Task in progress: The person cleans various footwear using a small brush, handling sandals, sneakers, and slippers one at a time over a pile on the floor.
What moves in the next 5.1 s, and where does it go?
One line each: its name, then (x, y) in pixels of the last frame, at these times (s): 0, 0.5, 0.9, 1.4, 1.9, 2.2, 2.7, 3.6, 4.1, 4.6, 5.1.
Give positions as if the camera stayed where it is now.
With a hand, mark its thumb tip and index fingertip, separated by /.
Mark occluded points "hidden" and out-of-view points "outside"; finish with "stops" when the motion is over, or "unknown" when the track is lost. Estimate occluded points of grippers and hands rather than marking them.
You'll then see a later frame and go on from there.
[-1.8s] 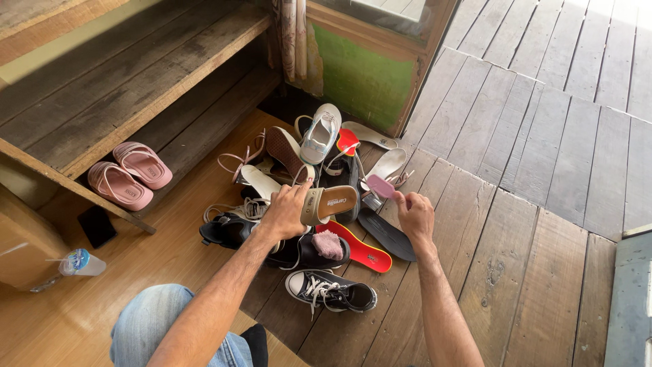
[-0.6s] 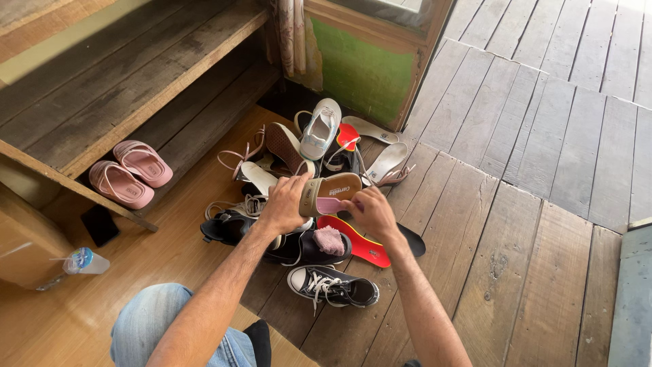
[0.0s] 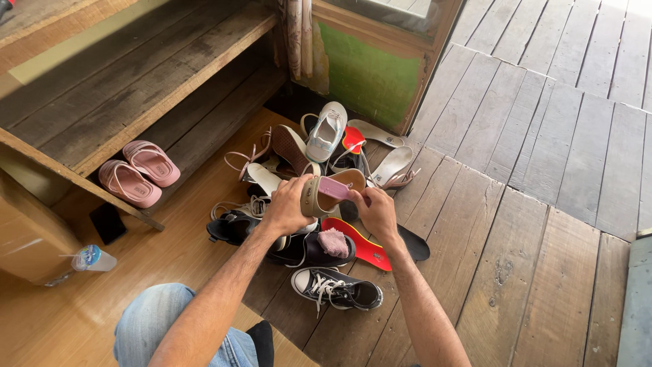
beige wedge sandal: (326, 194) (315, 198) (315, 204) (290, 181) (290, 180) (304, 195) (307, 202) (281, 188) (292, 185) (303, 199) (300, 199)
small pink brush: (336, 190) (340, 186) (387, 173) (306, 204) (302, 218) (332, 188) (346, 178) (301, 223) (305, 219) (328, 221) (366, 182)
left hand: (314, 223)/(309, 176) (316, 196)/(317, 193) (314, 202)/(319, 201) (288, 180)/(291, 188) (291, 182)/(291, 186) (305, 195)/(306, 190) (310, 198)/(306, 174) (271, 171)/(282, 189) (282, 170)/(305, 177) (296, 194)/(308, 194) (288, 186)/(307, 197)
right hand: (351, 194)/(361, 199) (355, 194)/(357, 208) (394, 181)/(391, 195) (324, 206)/(326, 222) (320, 220)/(329, 225) (344, 199)/(345, 208) (361, 189)/(359, 204) (313, 219)/(323, 221) (323, 215)/(332, 213) (343, 211)/(348, 208) (381, 187)/(382, 195)

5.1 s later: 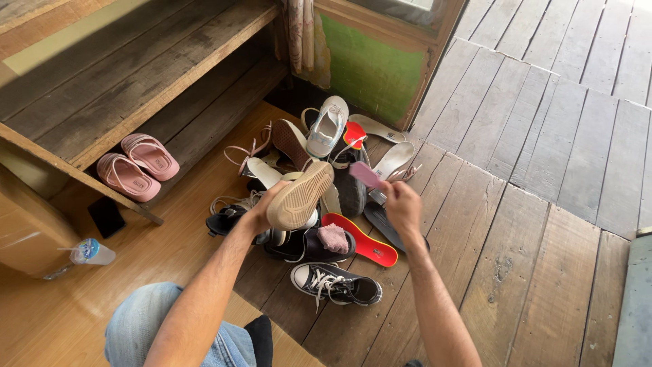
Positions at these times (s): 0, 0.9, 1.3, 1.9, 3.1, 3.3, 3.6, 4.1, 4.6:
beige wedge sandal: (302, 195) (283, 191) (285, 194) (303, 206) (292, 201) (284, 202) (283, 210) (262, 214) (244, 223)
small pink brush: (368, 177) (340, 172) (321, 185) (329, 179) (319, 180) (325, 190) (320, 181) (342, 197) (332, 208)
left hand: (289, 182)/(309, 192) (284, 192)/(295, 196) (281, 194)/(295, 195) (300, 213)/(301, 190) (288, 204)/(300, 190) (285, 210)/(296, 199) (286, 218)/(297, 207) (262, 219)/(272, 206) (224, 235)/(243, 206)
right hand: (383, 182)/(385, 190) (352, 181)/(354, 194) (333, 192)/(331, 202) (344, 186)/(349, 200) (337, 186)/(339, 199) (340, 195)/(346, 207) (337, 190)/(340, 204) (353, 204)/(361, 215) (339, 223)/(344, 221)

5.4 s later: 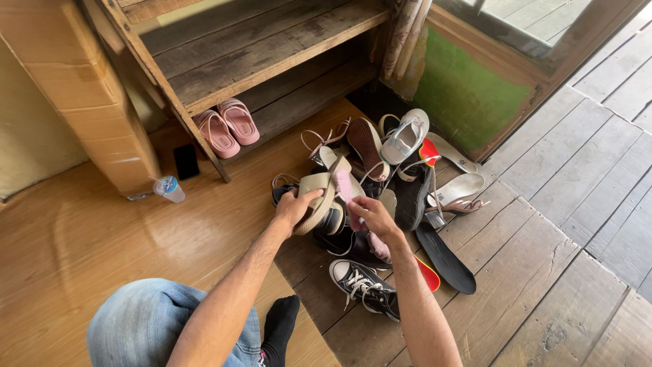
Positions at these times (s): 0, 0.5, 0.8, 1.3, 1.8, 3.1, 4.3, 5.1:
beige wedge sandal: (319, 199) (315, 198) (314, 201) (330, 204) (343, 198) (445, 232) (455, 231) (458, 227)
small pink brush: (345, 188) (362, 180) (381, 209) (398, 231) (400, 229) hidden (433, 265) (433, 265)
pink cloth: (378, 246) (378, 246) (378, 246) (378, 246) (383, 238) (489, 212) (482, 231) (502, 220)
left hand: (318, 191)/(312, 196) (315, 196)/(305, 197) (317, 202)/(302, 184) (332, 212)/(313, 197) (346, 201)/(326, 195) (446, 232)/(445, 210) (442, 257)/(472, 210) (443, 250)/(464, 203)
right hand: (352, 203)/(348, 209) (365, 199)/(362, 204) (384, 218)/(382, 224) (396, 241)/(399, 238) (379, 256)/(386, 235) (482, 220)/(493, 202) (481, 250)/(461, 243) (500, 238)/(482, 232)

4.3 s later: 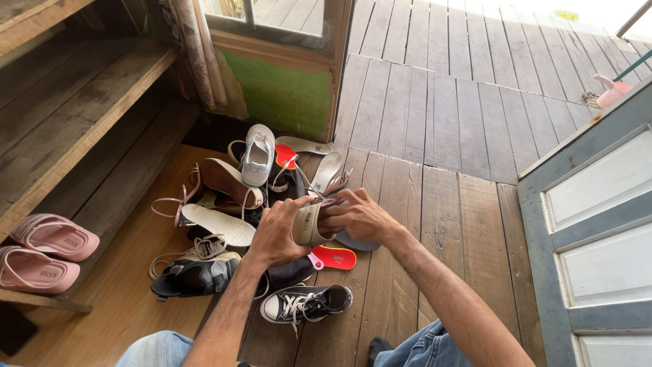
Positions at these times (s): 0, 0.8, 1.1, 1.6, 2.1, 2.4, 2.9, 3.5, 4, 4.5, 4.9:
beige wedge sandal: (311, 223) (314, 217) (320, 218) (317, 220) (314, 216) (313, 215) (314, 212) (314, 215) (328, 225) (321, 225) (317, 220)
pink cloth: (330, 210) (341, 191) (325, 219) (326, 214) (329, 204) (328, 203) (325, 201) (353, 183) (361, 185) (368, 188) (374, 190)
left hand: (315, 250)/(312, 199) (314, 242)/(306, 195) (323, 246)/(315, 197) (322, 247)/(313, 199) (320, 238)/(308, 189) (319, 237)/(305, 188) (320, 234)/(307, 187) (319, 235)/(312, 190) (324, 254)/(327, 198) (322, 248)/(331, 207) (317, 242)/(314, 204)
right hand: (340, 224)/(324, 227) (350, 204)/(336, 208) (327, 228)/(317, 214) (333, 235)/(328, 235) (346, 225)/(323, 215) (342, 223)/(323, 215) (332, 230)/(320, 214) (359, 206)/(344, 189) (343, 239)/(339, 243) (335, 231)/(332, 230) (377, 196)/(362, 193)

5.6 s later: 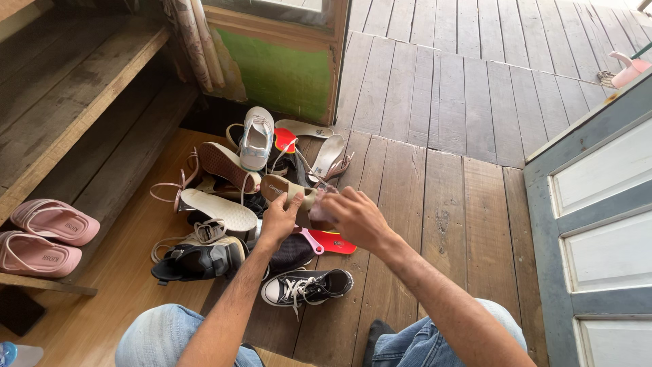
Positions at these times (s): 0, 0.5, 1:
right hand: (330, 215)/(325, 203) (319, 236)/(310, 214) (327, 237)/(324, 220)

